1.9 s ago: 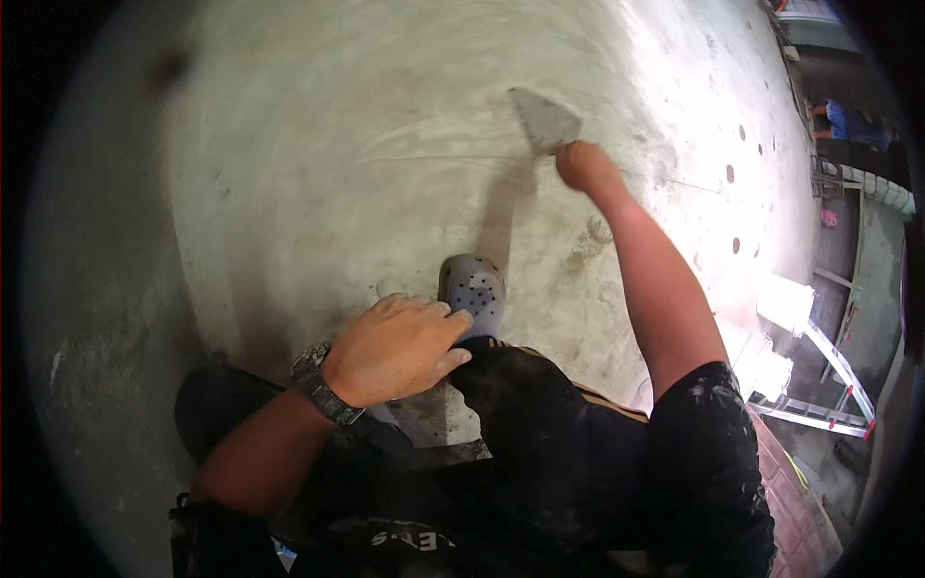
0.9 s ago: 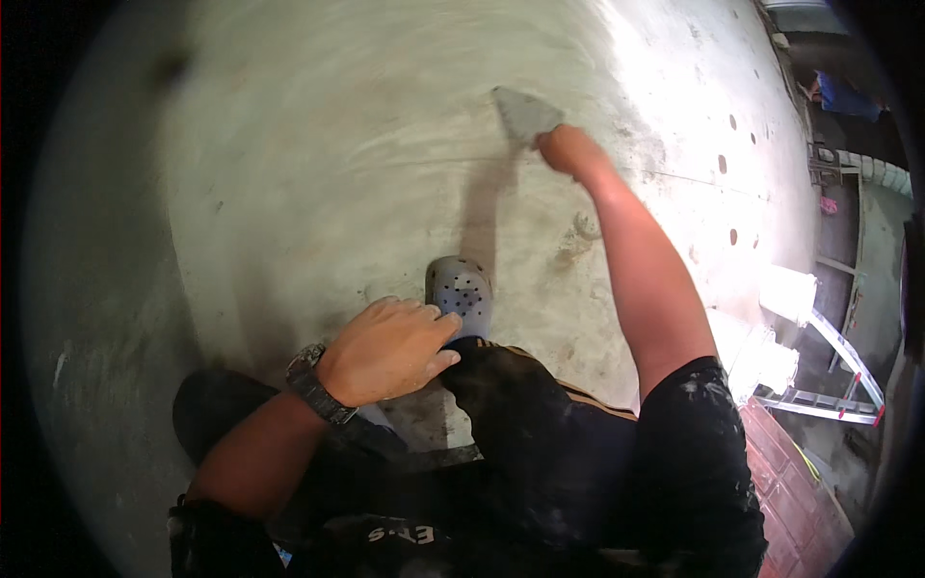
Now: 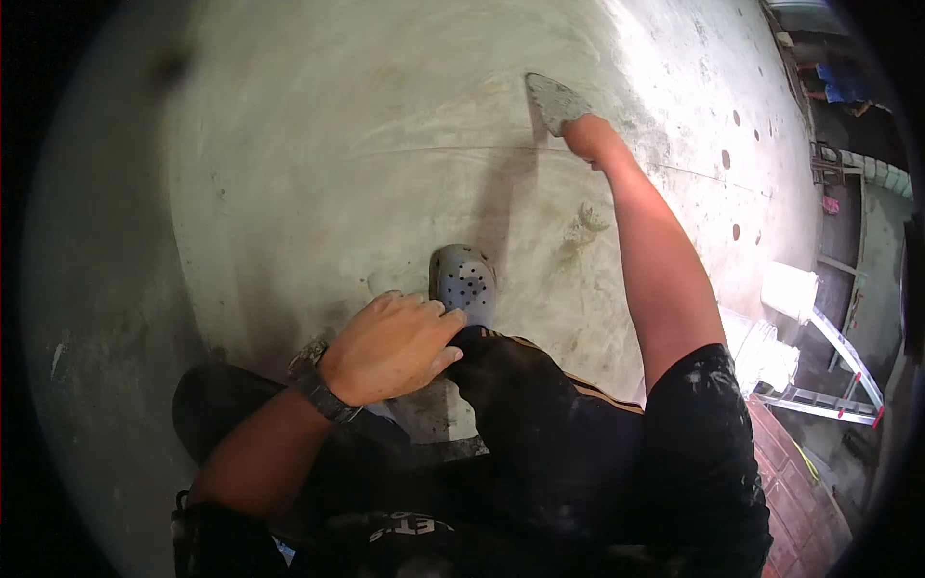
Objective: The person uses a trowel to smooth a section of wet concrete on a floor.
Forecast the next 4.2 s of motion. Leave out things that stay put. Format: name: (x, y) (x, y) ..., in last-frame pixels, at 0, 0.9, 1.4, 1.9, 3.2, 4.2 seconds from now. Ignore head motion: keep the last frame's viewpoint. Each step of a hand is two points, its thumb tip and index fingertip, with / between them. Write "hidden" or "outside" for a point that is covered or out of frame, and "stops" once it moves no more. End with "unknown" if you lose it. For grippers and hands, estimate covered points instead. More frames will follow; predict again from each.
pointed metal trowel: (556, 105) (537, 110) (526, 102) (512, 110) (532, 91) (524, 99)
left hand: (453, 353)/(449, 329) (445, 355)/(443, 327) (445, 359)/(442, 330) (447, 364)/(441, 336) (436, 364)/(433, 333) (438, 371)/(436, 342)
right hand: (573, 131)/(571, 140) (547, 136)/(554, 147) (539, 129)/(548, 140) (531, 140)/(533, 150) (537, 129)/(544, 131) (525, 140)/(530, 142)

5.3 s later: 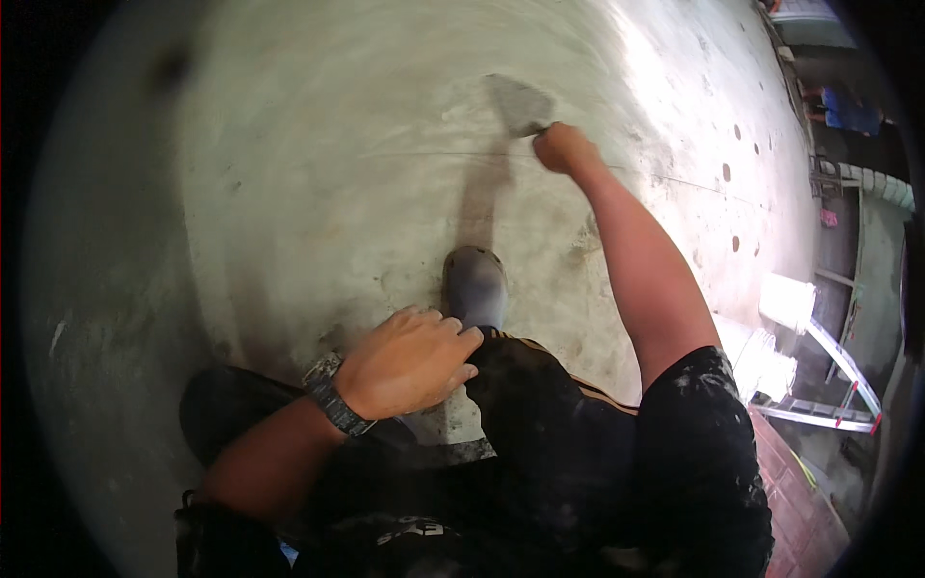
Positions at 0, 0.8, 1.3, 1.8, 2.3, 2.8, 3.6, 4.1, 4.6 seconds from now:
pointed metal trowel: (520, 108) (489, 126) (550, 126) (575, 135) (540, 135) (572, 118) (535, 111) (513, 131) (536, 124)
right hand: (538, 146)/(542, 147) (527, 161)/(532, 163) (571, 169)/(575, 174) (574, 173)/(574, 175) (566, 174)/(567, 173) (569, 154)/(570, 156) (564, 146)/(566, 147) (544, 168)/(549, 168) (554, 172)/(556, 172)

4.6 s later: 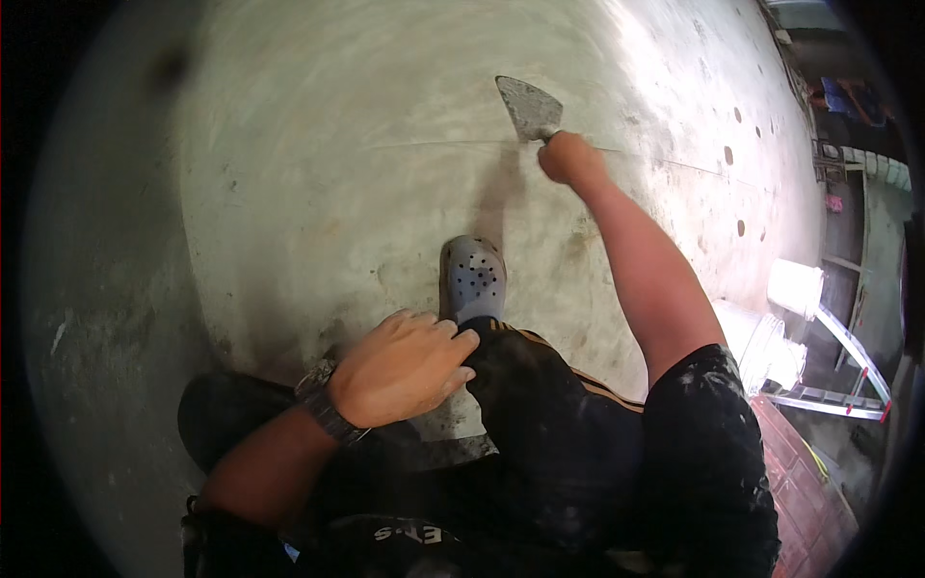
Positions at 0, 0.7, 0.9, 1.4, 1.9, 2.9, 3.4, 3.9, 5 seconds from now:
pointed metal trowel: (530, 110) (522, 115) (531, 112) (631, 123) hidden (446, 156) (463, 188) (266, 275) (248, 288)
left hand: (464, 374)/(458, 346) (465, 372)/(460, 343) (455, 382)/(450, 355) (470, 405)/(467, 375) (479, 448)/(473, 419) unknown
right hand: (551, 157)/(553, 158) (552, 150)/(553, 149) (539, 156)/(540, 156) (644, 163)/(655, 158) unknown

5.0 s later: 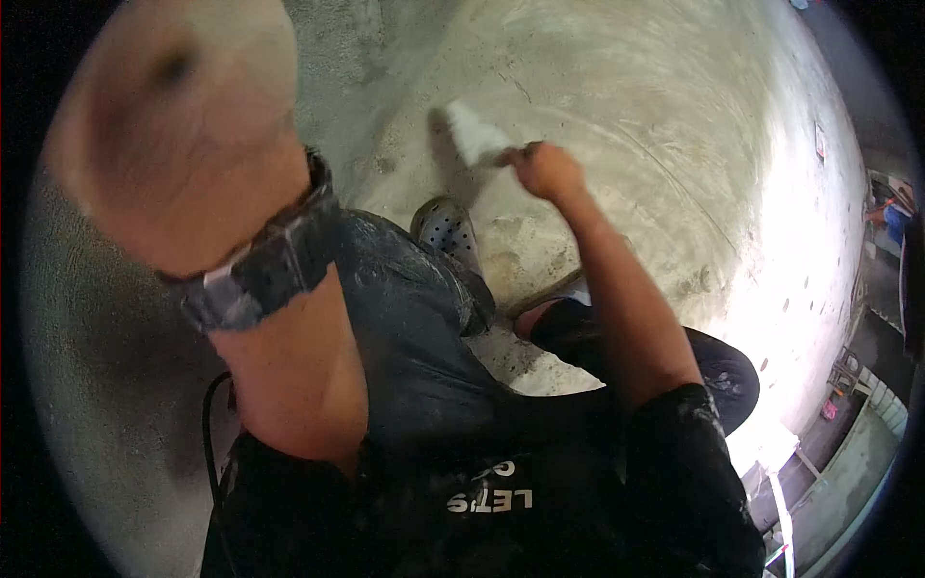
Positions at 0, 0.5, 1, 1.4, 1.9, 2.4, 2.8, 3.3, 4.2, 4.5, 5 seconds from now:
pointed metal trowel: (478, 139) (420, 187) (424, 180) (443, 178) (430, 206) (419, 231) (417, 217) (435, 209) (485, 138) (440, 163) (449, 136)
right hand: (509, 157)/(524, 160) (450, 181)/(469, 174) (457, 177)/(474, 170) (474, 172)/(496, 174) (483, 187)/(485, 196) (430, 268)/(430, 268) (417, 258)/(425, 248) (441, 254)/(446, 252) (477, 176)/(481, 191) (458, 196)/(470, 197) (464, 162)/(489, 169)

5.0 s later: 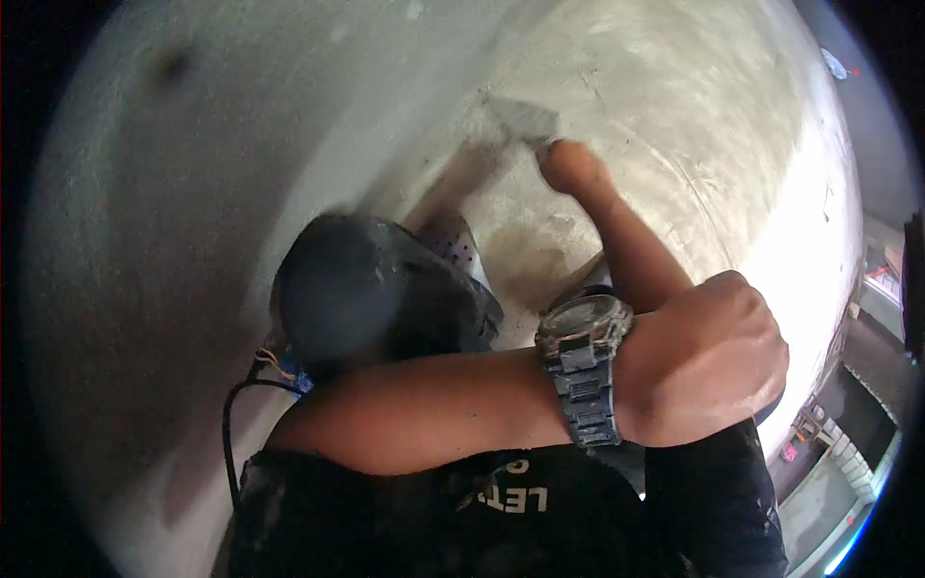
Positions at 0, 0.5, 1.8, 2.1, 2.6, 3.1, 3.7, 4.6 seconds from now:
pointed metal trowel: (525, 123) (540, 104) (498, 173) (491, 161) (484, 159) (491, 162) (616, 149) (588, 146)
left hand: (744, 383)/(734, 360) (758, 378)/(751, 373) (754, 372)/(744, 356) (756, 384)/(746, 364) (759, 368)/(748, 350) (759, 362)/(748, 341) (748, 378)/(738, 358) (745, 386)/(737, 371)
right hand: (536, 153)/(554, 164) (551, 137)/(559, 157) (514, 190)/(504, 210) (510, 184)/(499, 201) (503, 186)/(492, 202) (498, 189)/(493, 205) (614, 170)/(601, 183) (562, 188)/(568, 201)

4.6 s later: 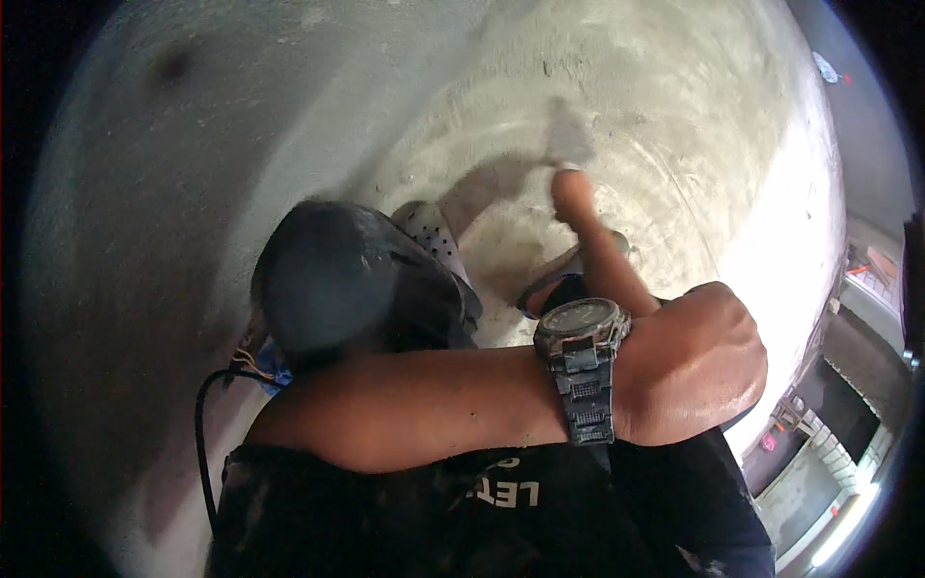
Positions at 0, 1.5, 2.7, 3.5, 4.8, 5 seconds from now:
pointed metal trowel: (567, 137) (515, 117) (491, 131) (540, 149) (579, 173) (446, 198)
left hand: (726, 387)/(718, 372) (735, 378)/(726, 365) (738, 376)/(726, 367) (724, 385)/(715, 368) (724, 382)/(711, 371) (715, 368)/(703, 352)
right hand: (540, 179)/(546, 192) (498, 174)/(504, 177) (510, 165)/(511, 168) (518, 195)/(533, 198) (562, 223)/(565, 211) (478, 229)/(492, 235)

